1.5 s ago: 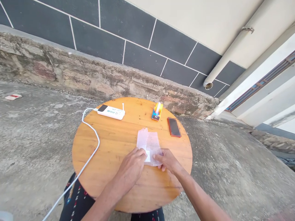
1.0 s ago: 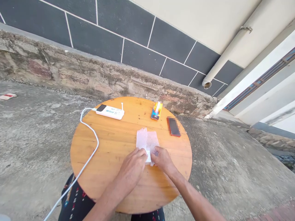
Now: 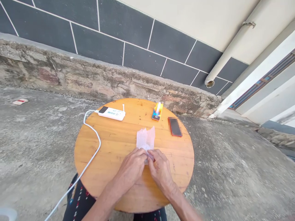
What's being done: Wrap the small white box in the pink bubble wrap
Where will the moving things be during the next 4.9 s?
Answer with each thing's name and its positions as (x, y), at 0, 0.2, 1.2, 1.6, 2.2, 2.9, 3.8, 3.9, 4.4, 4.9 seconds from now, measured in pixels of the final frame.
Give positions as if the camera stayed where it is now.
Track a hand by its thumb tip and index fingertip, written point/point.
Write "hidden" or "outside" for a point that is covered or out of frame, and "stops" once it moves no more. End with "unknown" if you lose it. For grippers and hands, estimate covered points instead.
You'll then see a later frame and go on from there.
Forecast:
left hand: (142, 159)/(147, 165) (139, 163)/(149, 162) (140, 158)/(147, 159) (144, 158)/(147, 158) (143, 158)/(147, 161) (144, 158)/(147, 159) (143, 158)/(146, 162) stops
right hand: (151, 158)/(147, 152) (150, 160)/(150, 148) (149, 162)/(142, 157) (152, 169)/(142, 160) (153, 161)/(148, 153) (153, 160)/(148, 154) (155, 142)/(150, 144) (155, 142)/(150, 143) (147, 142)/(144, 147) (150, 138)/(146, 135)

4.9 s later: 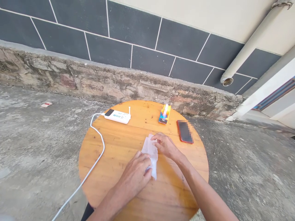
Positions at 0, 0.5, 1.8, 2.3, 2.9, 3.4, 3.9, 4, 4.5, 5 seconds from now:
left hand: (146, 167)/(148, 172) (146, 168)/(148, 173) (146, 168)/(151, 161) (140, 167)/(151, 155) (145, 154)/(154, 157) (146, 153)/(151, 158) (144, 150)/(150, 155) (143, 150)/(150, 154) (147, 162)/(152, 152) (146, 164)/(150, 158)
right hand: (155, 144)/(151, 141) (156, 141)/(156, 138) (153, 174)/(148, 165) (149, 175)/(146, 165) (149, 172)/(146, 165) (150, 170)/(148, 163) (149, 159)/(149, 158) (150, 158)/(148, 158) (149, 154)/(147, 154) (150, 167)/(147, 158)

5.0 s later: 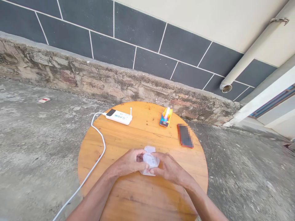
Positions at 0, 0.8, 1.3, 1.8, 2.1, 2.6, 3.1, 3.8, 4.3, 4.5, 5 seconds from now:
left hand: (148, 167)/(152, 161) (144, 153)/(144, 156) (144, 155)/(144, 157) (143, 156)/(143, 157) stops
right hand: (151, 171)/(149, 161) (153, 152)/(151, 153) (154, 156)/(151, 157) (155, 147)/(157, 153) (152, 146)/(150, 146) (152, 144)/(150, 146) (152, 145)/(150, 148) (152, 144)/(151, 141) stops

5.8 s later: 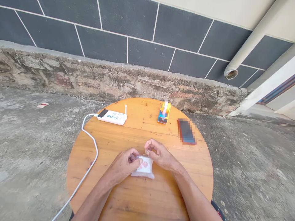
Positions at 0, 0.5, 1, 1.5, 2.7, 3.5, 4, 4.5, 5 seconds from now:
pink bubble wrap: (144, 166) (143, 167) (144, 168) (144, 168) (143, 165) (144, 160) stops
left hand: (139, 160)/(139, 160) (139, 160)/(139, 159) (141, 160)/(140, 160) (141, 160)/(140, 160) (141, 158)/(139, 160) (141, 167)/(147, 151) (141, 166)/(147, 151) stops
right hand: (147, 151)/(146, 150) (149, 156)/(147, 156) (154, 160)/(149, 165) (152, 158)/(145, 160) (149, 174)/(144, 153) (146, 172)/(144, 151) (146, 172)/(143, 151) (147, 176)/(144, 149) (147, 178)/(144, 151)

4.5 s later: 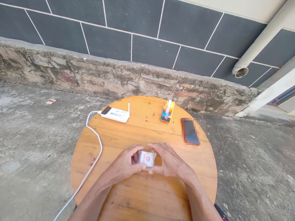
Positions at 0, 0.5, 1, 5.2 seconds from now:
right hand: (148, 175)/(146, 147) (148, 177)/(146, 149) (151, 177)/(146, 151) (161, 139)/(162, 138)

